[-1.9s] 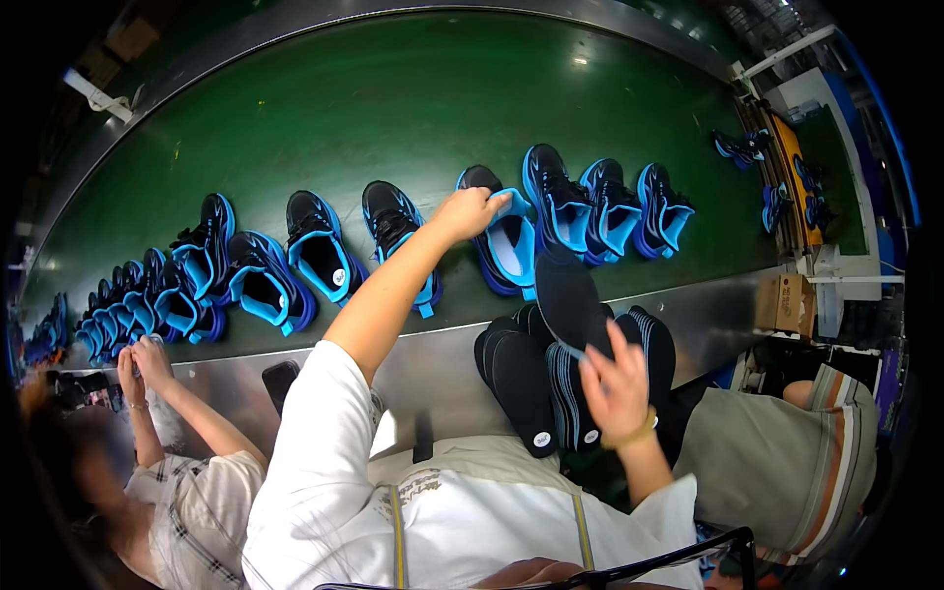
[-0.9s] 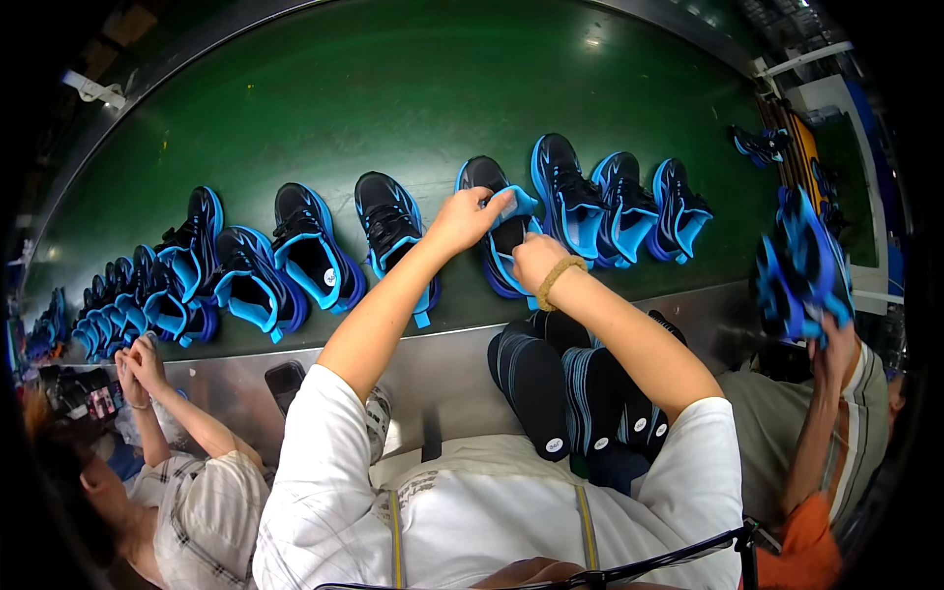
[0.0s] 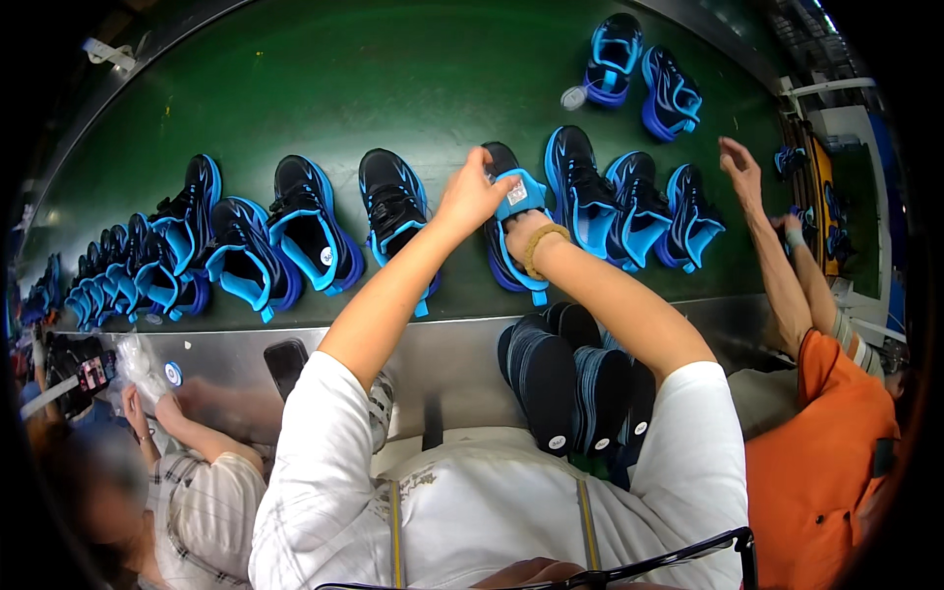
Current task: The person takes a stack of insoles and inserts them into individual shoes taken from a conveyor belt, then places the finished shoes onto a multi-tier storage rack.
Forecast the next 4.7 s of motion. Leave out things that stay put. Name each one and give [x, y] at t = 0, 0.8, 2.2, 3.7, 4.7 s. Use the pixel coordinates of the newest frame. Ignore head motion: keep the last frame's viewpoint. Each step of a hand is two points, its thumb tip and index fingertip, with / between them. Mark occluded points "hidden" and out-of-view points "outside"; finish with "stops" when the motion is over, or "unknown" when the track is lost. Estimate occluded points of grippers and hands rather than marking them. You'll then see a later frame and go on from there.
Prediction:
black and blue sneaker: [510, 215] [489, 215] [472, 198] stops
black and blue sneaker: [581, 192] [581, 192] [551, 217] [546, 217] [533, 216]
black insole with blue underside: hidden [501, 246] [477, 219] stops
black insole with blue underside: hidden hidden [608, 281] [555, 226] [555, 237]
left hand: [514, 176]/[490, 175] [474, 221]/[477, 203] [578, 180]/[553, 187] [570, 189]/[551, 200] [528, 217]/[526, 211]
right hand: [510, 252]/[512, 239] [506, 308]/[508, 287] [610, 274]/[610, 273] [556, 251]/[555, 243] [564, 300]/[563, 280]

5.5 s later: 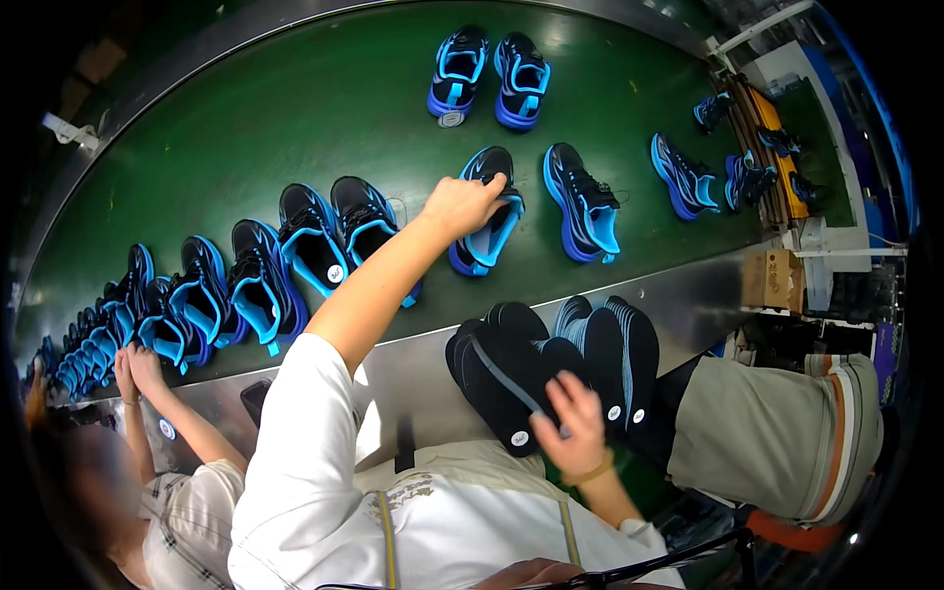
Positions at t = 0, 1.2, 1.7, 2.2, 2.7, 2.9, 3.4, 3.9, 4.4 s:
black and blue sneaker: [485, 212] [504, 221] [506, 223] [504, 221] [503, 226] stops
black insole with blue underside: [516, 376] [513, 225] [518, 235] [522, 244] [520, 250] [516, 243] stops
left hand: [505, 205]/[494, 186] [514, 188]/[497, 205] [511, 187]/[494, 205] [515, 204]/[512, 196] [496, 232]/[496, 219] [498, 221]/[498, 209] [489, 225]/[489, 217] unknown
right hand: [539, 411]/[555, 384] [510, 244]/[511, 246] [509, 248]/[508, 234] [512, 279]/[526, 274] [536, 306]/[533, 293] [528, 216]/[527, 185] [465, 157]/[475, 114] [469, 151]/[476, 104] [454, 150]/[457, 103]

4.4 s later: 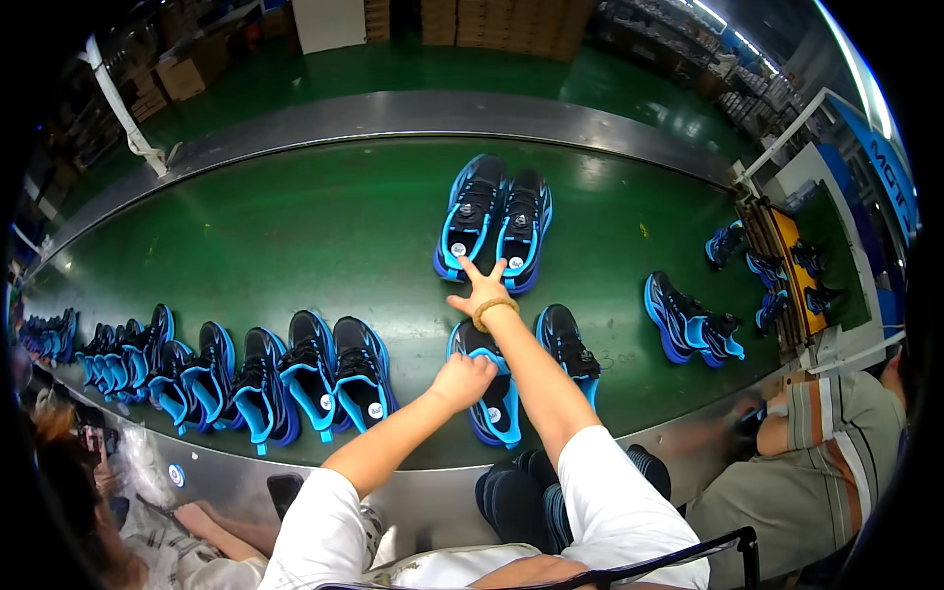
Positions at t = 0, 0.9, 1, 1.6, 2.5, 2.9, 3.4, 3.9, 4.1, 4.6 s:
black insole with blue underside: hidden [589, 515] [598, 508] [576, 394] [577, 364] [575, 371] [575, 373] [578, 376] [579, 375] hidden
left hand: [480, 379]/[480, 372] [577, 379]/[567, 352] [573, 375]/[569, 343] [578, 339]/[556, 345] [580, 346]/[557, 350] [579, 352]/[556, 356] [579, 356]/[556, 357] [589, 353]/[569, 342] [593, 353]/[577, 341] [585, 344]/[565, 351]
right hand: [453, 303]/[461, 256] [578, 547]/[599, 532] [593, 540]/[611, 526] [580, 393]/[584, 394] [567, 384]/[567, 383] [577, 384]/[578, 386] [582, 388]/[582, 385] [576, 402]/[589, 389] [582, 398]/[586, 394] [566, 379]/[564, 373]

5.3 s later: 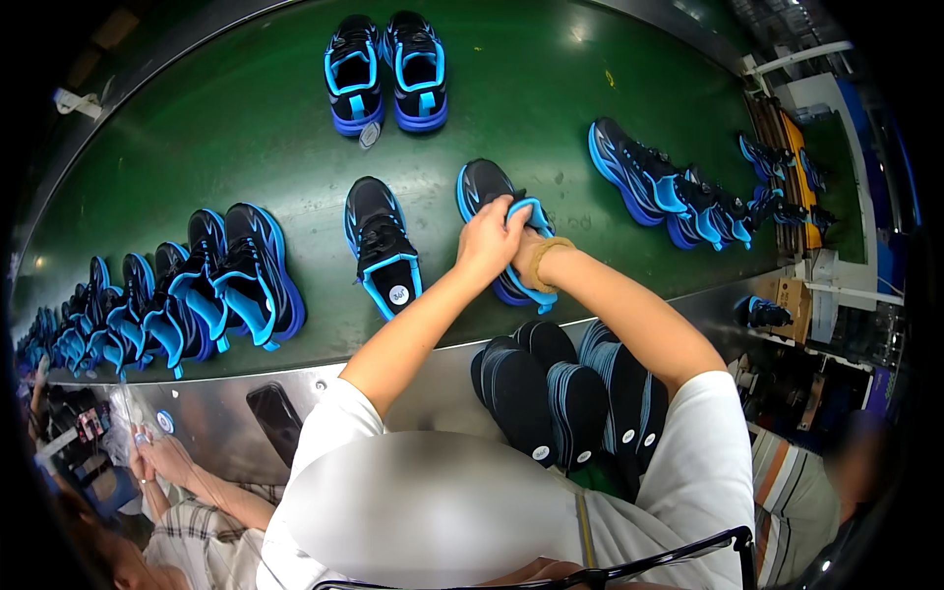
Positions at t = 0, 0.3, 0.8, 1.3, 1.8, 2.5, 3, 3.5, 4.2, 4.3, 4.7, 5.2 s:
black and blue sneaker: [634, 173] [634, 173] [634, 173] [634, 173] [634, 173] [634, 173] [586, 208] [600, 217] [600, 217] [600, 217] [581, 215] [587, 222]
black and blue sneaker: [689, 211] [689, 211] [689, 211] [689, 211] [689, 211] [683, 203] [625, 181] stops
black insole with blue underside: hidden hidden hidden hidden hidden hidden [563, 398] [572, 384] [706, 307] [693, 270] [641, 234] [606, 225]
left hand: [529, 214]/[511, 200] [541, 238]/[531, 212] [515, 199]/[499, 193] [512, 231]/[511, 223] [492, 239]/[478, 226] [431, 251]/[430, 261] [389, 436]/[380, 428] [407, 436]/[394, 418] [501, 320]/[505, 308] [597, 267]/[598, 231] [600, 172]/[579, 170] [610, 196]/[587, 188]
right hand: [518, 273]/[504, 243] [502, 248]/[500, 241] [520, 258]/[517, 247] [536, 302]/[541, 282] [531, 312]/[530, 299] [675, 220]/[686, 217] [646, 234]/[652, 212] [567, 426]/[590, 398] [703, 352]/[709, 342] [699, 312]/[704, 308] [666, 262]/[668, 262] [601, 243]/[607, 234]

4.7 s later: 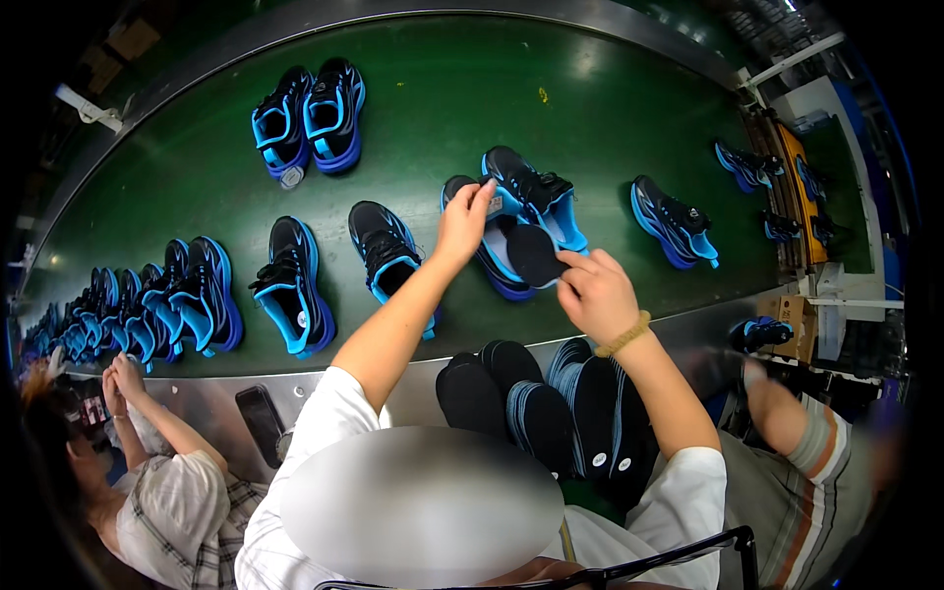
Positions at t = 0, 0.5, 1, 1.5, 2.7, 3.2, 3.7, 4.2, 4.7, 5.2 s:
black and blue sneaker: [488, 239] [492, 246] [496, 248] [498, 247] [495, 246] [450, 231] stops
black and blue sneaker: [535, 199] [535, 199] [535, 199] [535, 199] [535, 199] [535, 199] [538, 206] [546, 241] stops
black insole with blue underside: [531, 254] [511, 247] [512, 261] hidden [508, 266] [465, 254] stops
black insole with blue underside: hidden hidden hidden hidden hidden hidden [588, 415] [584, 295] [551, 255] hidden
left hand: [497, 192]/[485, 193] [512, 216]/[494, 210] [519, 223]/[500, 216] [512, 214]/[498, 223] [508, 241]/[512, 223] [450, 180]/[444, 179] [552, 191]/[535, 162] [548, 207]/[536, 209] [551, 209]/[534, 220] [545, 215]/[527, 226]
right hand: [565, 283]/[569, 283] [504, 267]/[514, 257] [513, 293]/[530, 274] [512, 270]/[513, 269] [529, 304]/[536, 295] [550, 354]/[551, 324] [574, 447]/[598, 430] [593, 300]/[594, 303] [548, 278]/[561, 271] [540, 254]/[542, 252]

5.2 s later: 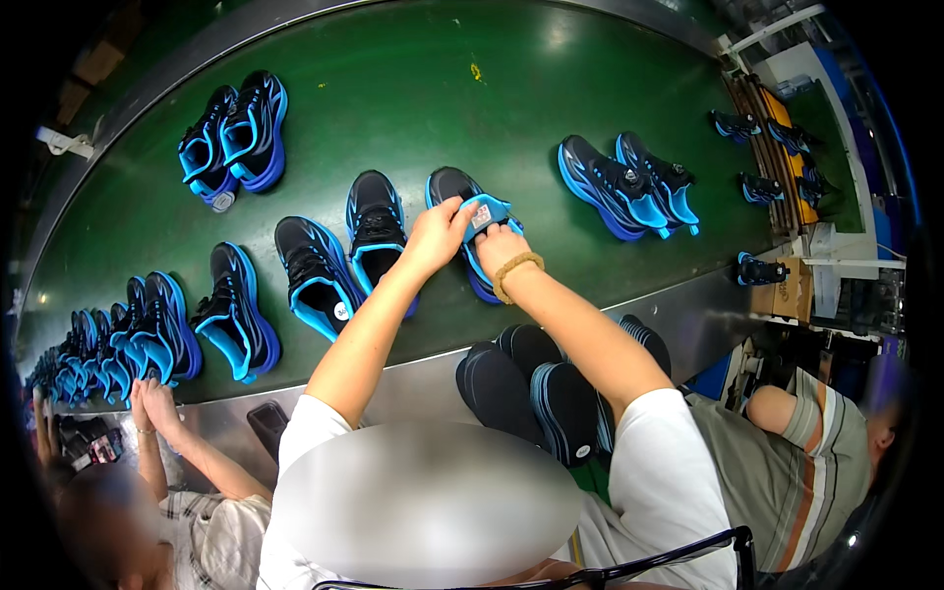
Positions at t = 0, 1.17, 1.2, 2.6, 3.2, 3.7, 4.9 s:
black and blue sneaker: [472, 233] [471, 225] [470, 222] outside hidden hidden hidden
left hand: [475, 206]/[458, 220] [477, 234]/[467, 206] [476, 236]/[467, 210] [475, 459]/[489, 457] outside outside outside
right hand: [482, 247]/[486, 243] [495, 299]/[504, 284] [502, 304]/[509, 290] outside outside outside unknown

